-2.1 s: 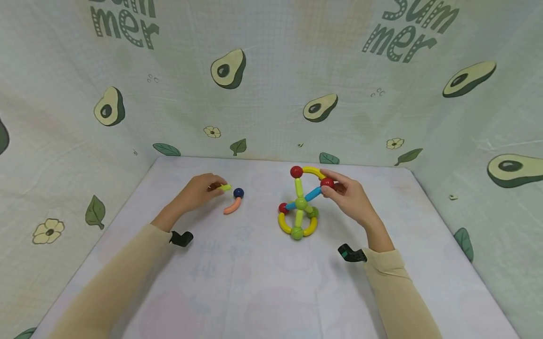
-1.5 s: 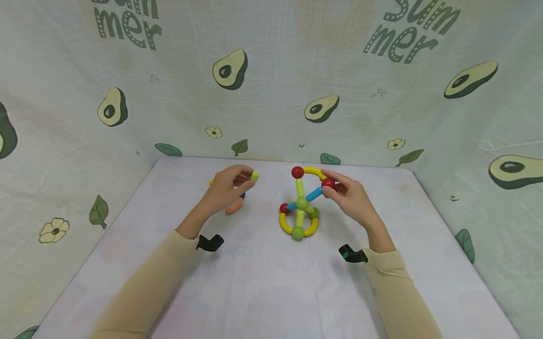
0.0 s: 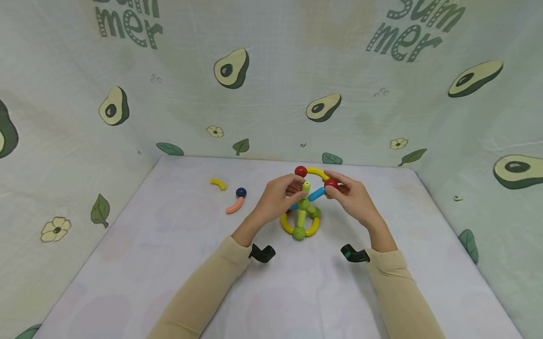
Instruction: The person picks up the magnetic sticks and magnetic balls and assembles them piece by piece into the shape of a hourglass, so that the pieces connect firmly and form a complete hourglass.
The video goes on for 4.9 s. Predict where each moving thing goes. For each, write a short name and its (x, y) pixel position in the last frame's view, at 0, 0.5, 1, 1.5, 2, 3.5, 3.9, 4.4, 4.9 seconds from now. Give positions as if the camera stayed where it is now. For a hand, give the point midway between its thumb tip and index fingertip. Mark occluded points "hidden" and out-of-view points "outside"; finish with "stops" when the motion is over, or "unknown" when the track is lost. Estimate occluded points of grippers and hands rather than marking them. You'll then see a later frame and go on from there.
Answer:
dark blue magnetic ball: (241, 192) (241, 192) (241, 192) (241, 192) (241, 192) (240, 191) (238, 190) (239, 182) (273, 174)
left hand: (308, 190) (309, 191) (309, 191) (308, 190) (287, 176) (242, 194) (241, 193) (242, 185) (277, 176)

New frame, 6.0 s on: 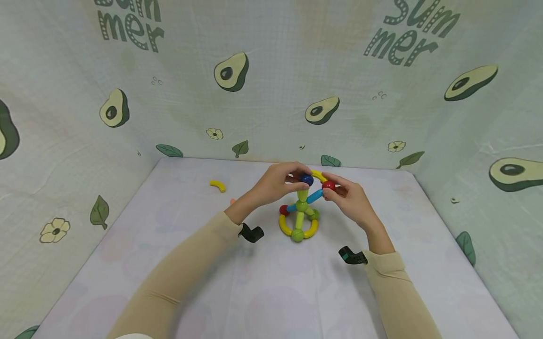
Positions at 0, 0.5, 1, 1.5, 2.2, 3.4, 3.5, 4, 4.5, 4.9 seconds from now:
peach curved magnetic stick: (232, 202) (232, 202) (232, 202) (232, 202) (233, 203) (236, 202) (236, 201) (238, 199) (259, 178) (286, 162)
left hand: (312, 182) (309, 182) (279, 183) (242, 198) (235, 210) (236, 204) (235, 203) (237, 200) (262, 179) (289, 164)

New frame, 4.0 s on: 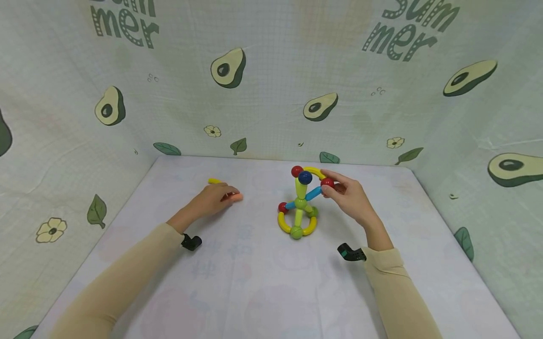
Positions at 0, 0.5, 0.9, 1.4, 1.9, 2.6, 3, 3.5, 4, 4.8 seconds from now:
light green straight magnetic stick: (304, 191) (304, 191) (304, 191) (304, 191) (304, 191) (294, 193) (290, 194) stops
dark blue magnetic ball: (305, 178) (305, 178) (305, 178) (305, 178) (305, 178) (289, 182) (280, 184) (275, 189) stops
peach curved magnetic stick: (236, 198) (256, 176) (283, 159) (296, 152) (300, 156) (288, 160) (283, 164) (280, 170) (283, 173) (281, 174)
left hand: (235, 198) (260, 177) (287, 161) (303, 152) (306, 155) (294, 160) (287, 163) (283, 170) (285, 173) (287, 183)

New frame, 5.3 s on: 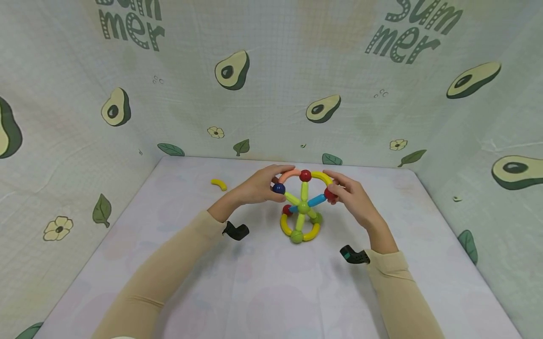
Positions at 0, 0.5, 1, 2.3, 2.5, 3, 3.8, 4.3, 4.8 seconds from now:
dark blue magnetic ball: (278, 189) (279, 187) (280, 185) (282, 184) (282, 184) (282, 183) stops
peach curved magnetic stick: (288, 174) (291, 173) (294, 173) (297, 174) stops
left hand: (293, 184) (293, 183) (293, 183) (294, 184) (294, 184) (294, 183) (258, 177) (220, 183) (220, 190)
right hand: (329, 179) (329, 181) (316, 180) (309, 179) (309, 180) (311, 181) stops

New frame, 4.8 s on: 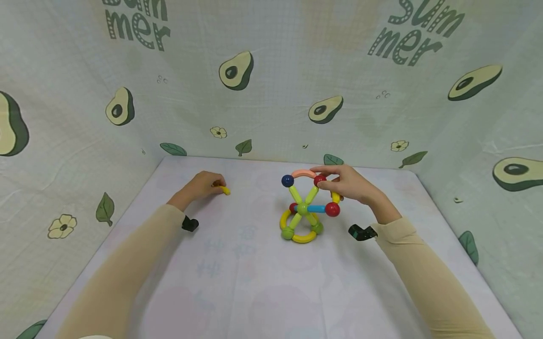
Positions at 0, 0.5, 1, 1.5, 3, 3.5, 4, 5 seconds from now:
yellow curved magnetic stick: (224, 189) (234, 184) (264, 187) (275, 188) (284, 194) stops
left hand: (222, 190) (235, 187) (269, 185) (282, 186) (292, 186) stops
right hand: (316, 179) (317, 179) (317, 179) (318, 179) (323, 188) (326, 192) stops

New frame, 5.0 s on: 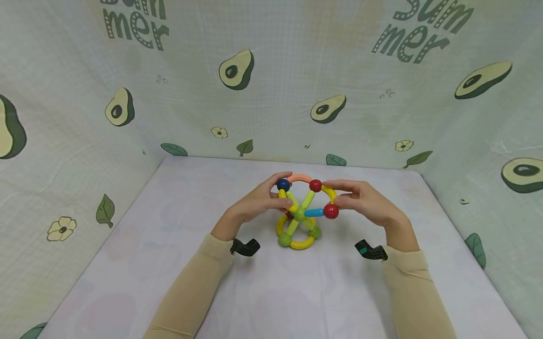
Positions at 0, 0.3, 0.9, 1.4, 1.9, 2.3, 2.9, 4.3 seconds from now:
yellow curved magnetic stick: (284, 199) (284, 198) (283, 197) (283, 197) (284, 198) (285, 201) (291, 202) (298, 200)
left hand: (295, 189) (295, 188) (293, 187) (293, 187) (292, 187) (291, 191) (294, 190) (292, 177)
right hand: (331, 194) (332, 193) (330, 190) (331, 194) (330, 194) (329, 195) (324, 195) (322, 184)

